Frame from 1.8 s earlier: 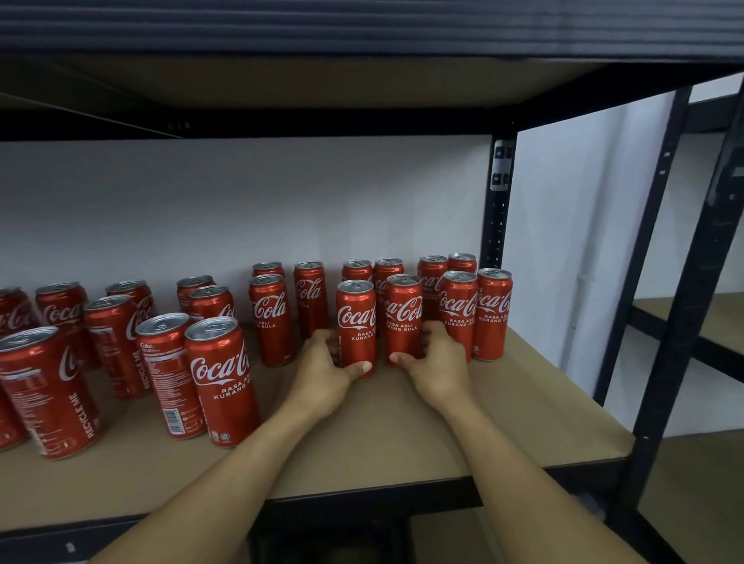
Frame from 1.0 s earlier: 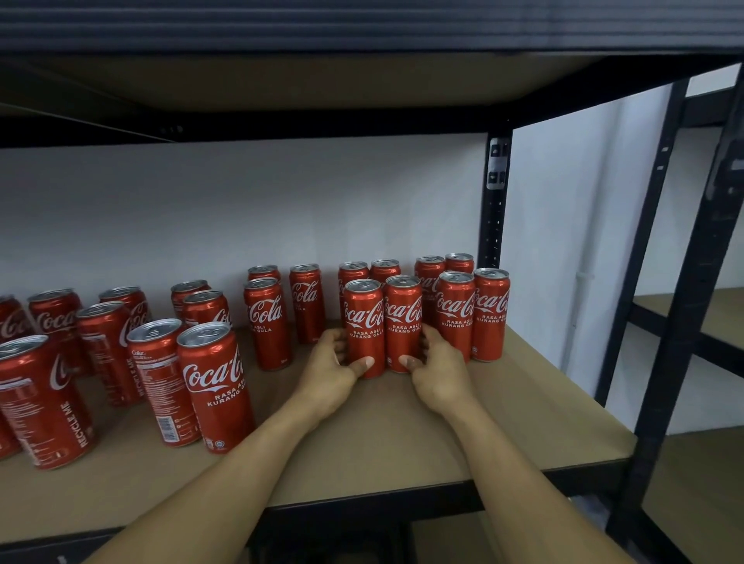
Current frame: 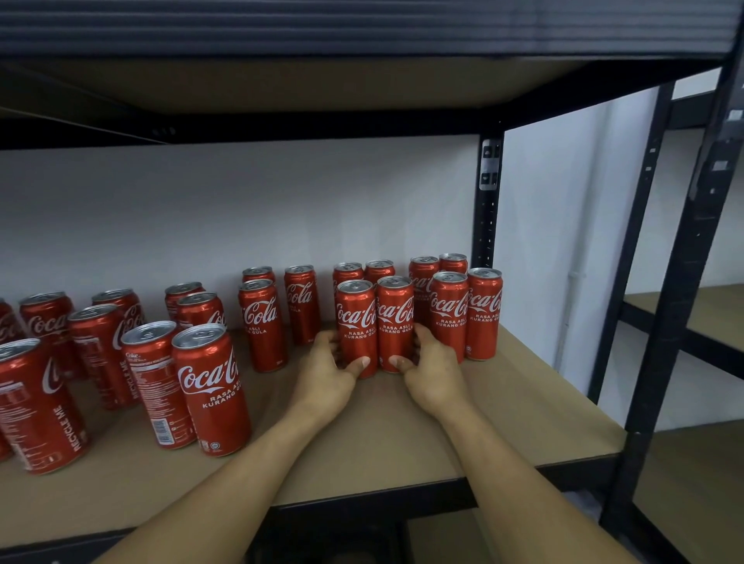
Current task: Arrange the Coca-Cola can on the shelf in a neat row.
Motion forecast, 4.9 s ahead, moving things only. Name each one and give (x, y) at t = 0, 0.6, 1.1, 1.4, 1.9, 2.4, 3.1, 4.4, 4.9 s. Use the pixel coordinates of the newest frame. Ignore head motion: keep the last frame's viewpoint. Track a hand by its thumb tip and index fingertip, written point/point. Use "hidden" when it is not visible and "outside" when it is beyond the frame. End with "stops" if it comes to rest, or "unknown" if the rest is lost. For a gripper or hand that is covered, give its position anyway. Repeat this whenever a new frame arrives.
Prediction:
red Coca-Cola can: (395, 322) (379, 329) stops
red Coca-Cola can: (212, 390) (212, 390) (212, 390) (213, 385) (312, 366) (331, 362) (201, 365) (180, 367) (180, 367)
red Coca-Cola can: (159, 385) (159, 385) (159, 385) (159, 385) (162, 383) (192, 379) (117, 393) stops
red Coca-Cola can: (263, 326) (263, 326) (263, 326) (263, 326) (263, 326) (263, 326) (263, 326) (217, 318) (213, 318)
left hand: (367, 360)/(343, 334) (348, 430)/(340, 395) (140, 477)/(131, 433) (134, 476)/(132, 440) (181, 434)/(149, 387) (213, 418)/(185, 371) (109, 418)/(69, 362) (193, 286)/(173, 297) (182, 291)/(177, 285)
right hand: (393, 358)/(404, 322) (389, 392)/(403, 371) (215, 446)/(252, 390) (182, 433)/(230, 373) (281, 409)/(323, 353) (301, 400)/(343, 351) (177, 411)/(211, 354) (222, 349)/(240, 318) (236, 379)/(249, 356)

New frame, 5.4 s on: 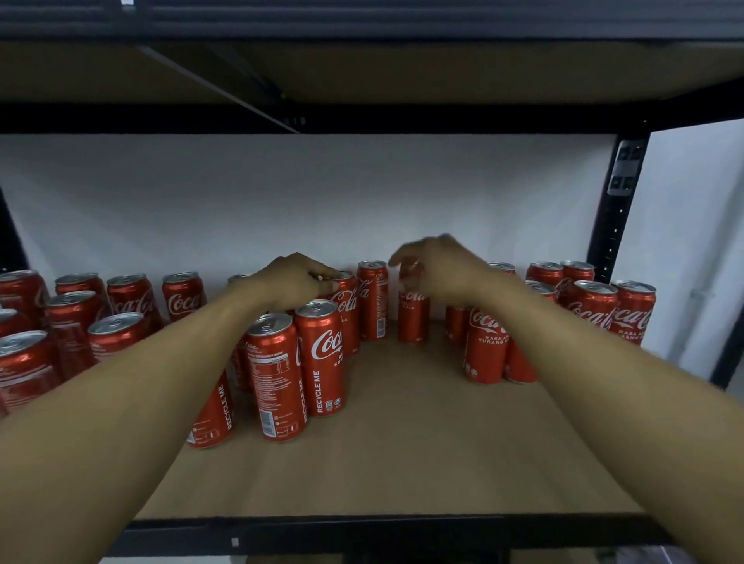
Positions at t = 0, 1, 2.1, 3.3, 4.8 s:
left hand: (337, 282)/(341, 269) (379, 276)/(392, 262) (353, 284)/(348, 259) (381, 287)/(375, 261) (381, 284)/(385, 258)
right hand: (399, 282)/(389, 265) (429, 271)/(400, 257) (420, 279)/(393, 262) stops

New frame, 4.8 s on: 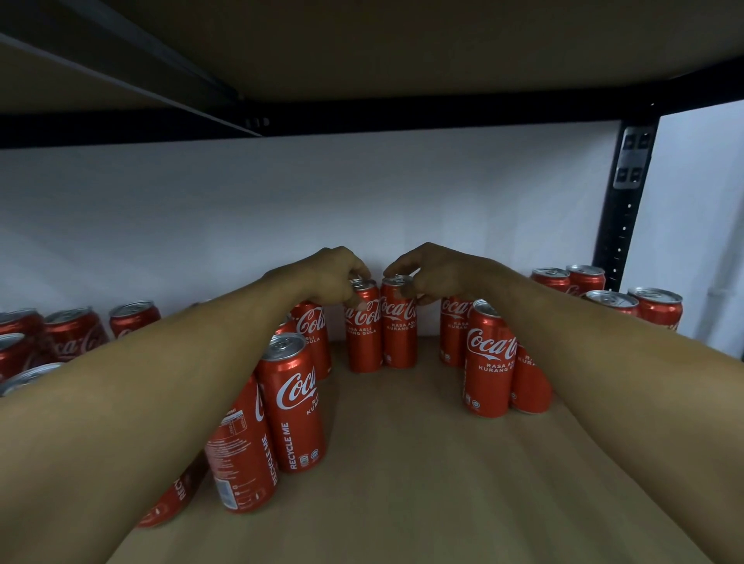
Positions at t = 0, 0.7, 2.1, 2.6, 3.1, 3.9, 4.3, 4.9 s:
red Coca-Cola can: (292, 402) (292, 402) (404, 371) (415, 368) (419, 368) (427, 368) (419, 366) (420, 368)
red Coca-Cola can: (241, 445) (241, 445) (267, 418) (351, 388) (367, 373) stops
red Coca-Cola can: (399, 322) (398, 324) (398, 292) stops
red Coca-Cola can: (363, 326) (363, 326) (347, 387) stops
left hand: (365, 304)/(369, 273) (364, 307)/(363, 262) (301, 487)/(250, 427) (352, 459)/(330, 403) (404, 404)/(352, 374) (388, 412)/(352, 374) (382, 413)/(351, 372) (379, 413)/(351, 373)
right hand: (403, 294)/(385, 274) (399, 297)/(387, 273) (399, 424)/(421, 367) (413, 420)/(430, 367) (416, 416)/(431, 370) (428, 417)/(444, 363) (414, 411)/(435, 366) (413, 417)/(439, 365)

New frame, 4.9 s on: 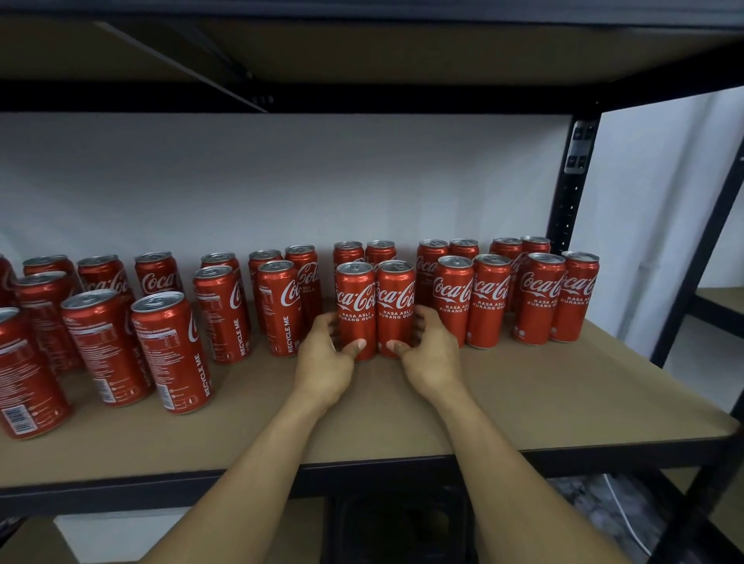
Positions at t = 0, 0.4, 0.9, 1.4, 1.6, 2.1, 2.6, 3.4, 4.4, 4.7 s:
red Coca-Cola can: (280, 307) (280, 307) (280, 307) (280, 307) (280, 307) (280, 307) (280, 309) (422, 335) (408, 345) (408, 345)
red Coca-Cola can: (262, 265) (262, 265) (262, 265) (262, 265) (262, 265) (262, 265) (262, 265) (262, 265) (262, 265) (268, 293)
left hand: (362, 341)/(340, 313) (363, 340)/(338, 312) (362, 340)/(338, 312) (361, 364)/(340, 327) (342, 387)/(332, 357) (310, 411)/(308, 374) (297, 418)/(305, 378) (298, 419)/(301, 380) (256, 271)/(265, 248) (284, 251)/(253, 247)
right hand: (388, 344)/(411, 307) (388, 343)/(409, 305) (386, 343)/(407, 305) (395, 360)/(413, 328) (406, 381)/(417, 360) (346, 314)/(354, 282) (263, 293)/(257, 257) (421, 313)/(403, 274) (299, 407)/(304, 372) (301, 408)/(307, 371)

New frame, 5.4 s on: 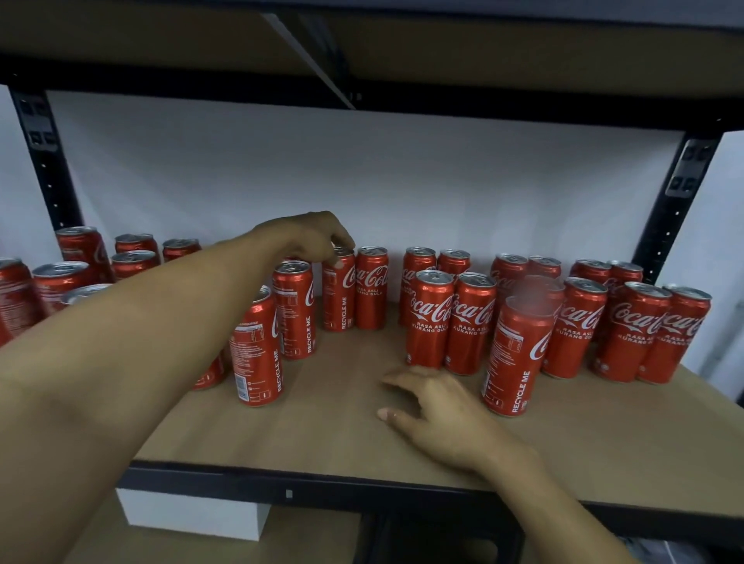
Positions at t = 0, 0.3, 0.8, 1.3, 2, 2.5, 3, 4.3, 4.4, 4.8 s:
right hand: (378, 408)/(379, 368) (384, 309)/(376, 281) (378, 265)/(370, 237) (373, 263)/(364, 245) (371, 262)/(371, 237) (366, 260)/(366, 240) stops

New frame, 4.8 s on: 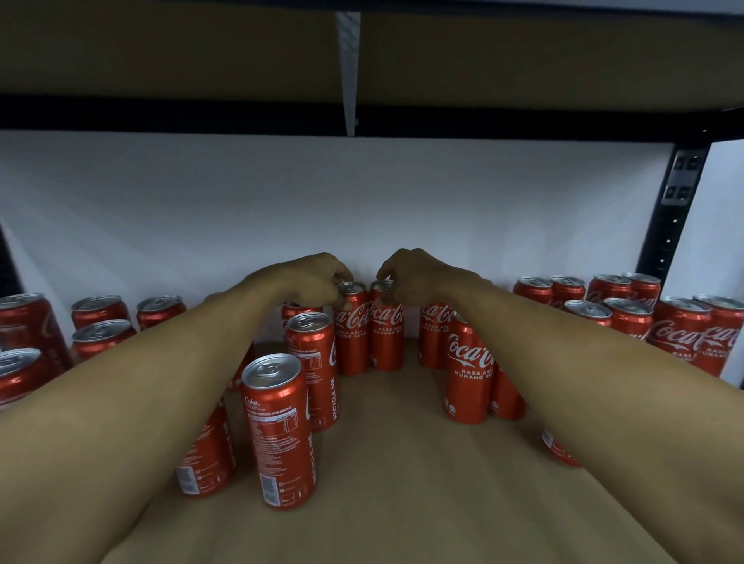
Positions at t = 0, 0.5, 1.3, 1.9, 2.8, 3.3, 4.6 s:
red Coca-Cola can: (560, 447) (560, 447) (560, 447) (577, 399) (522, 408) (429, 406) (407, 375)
red Coca-Cola can: (351, 329) (365, 341) stops
red Coca-Cola can: (314, 367) (314, 367) (314, 367) (314, 367) (315, 370) (329, 365) (357, 373)
left hand: (348, 304)/(352, 279) (354, 289)/(351, 258) (315, 474)/(245, 403) (313, 487)/(260, 417) (342, 346)/(309, 299) (332, 354)/(349, 306) (375, 352)/(361, 308)
right hand: (378, 298)/(380, 275) (377, 304)/(373, 263) (466, 496)/(463, 447) (549, 430)/(586, 383) (503, 460)/(525, 386) (413, 455)/(433, 381) (399, 418)/(417, 364)

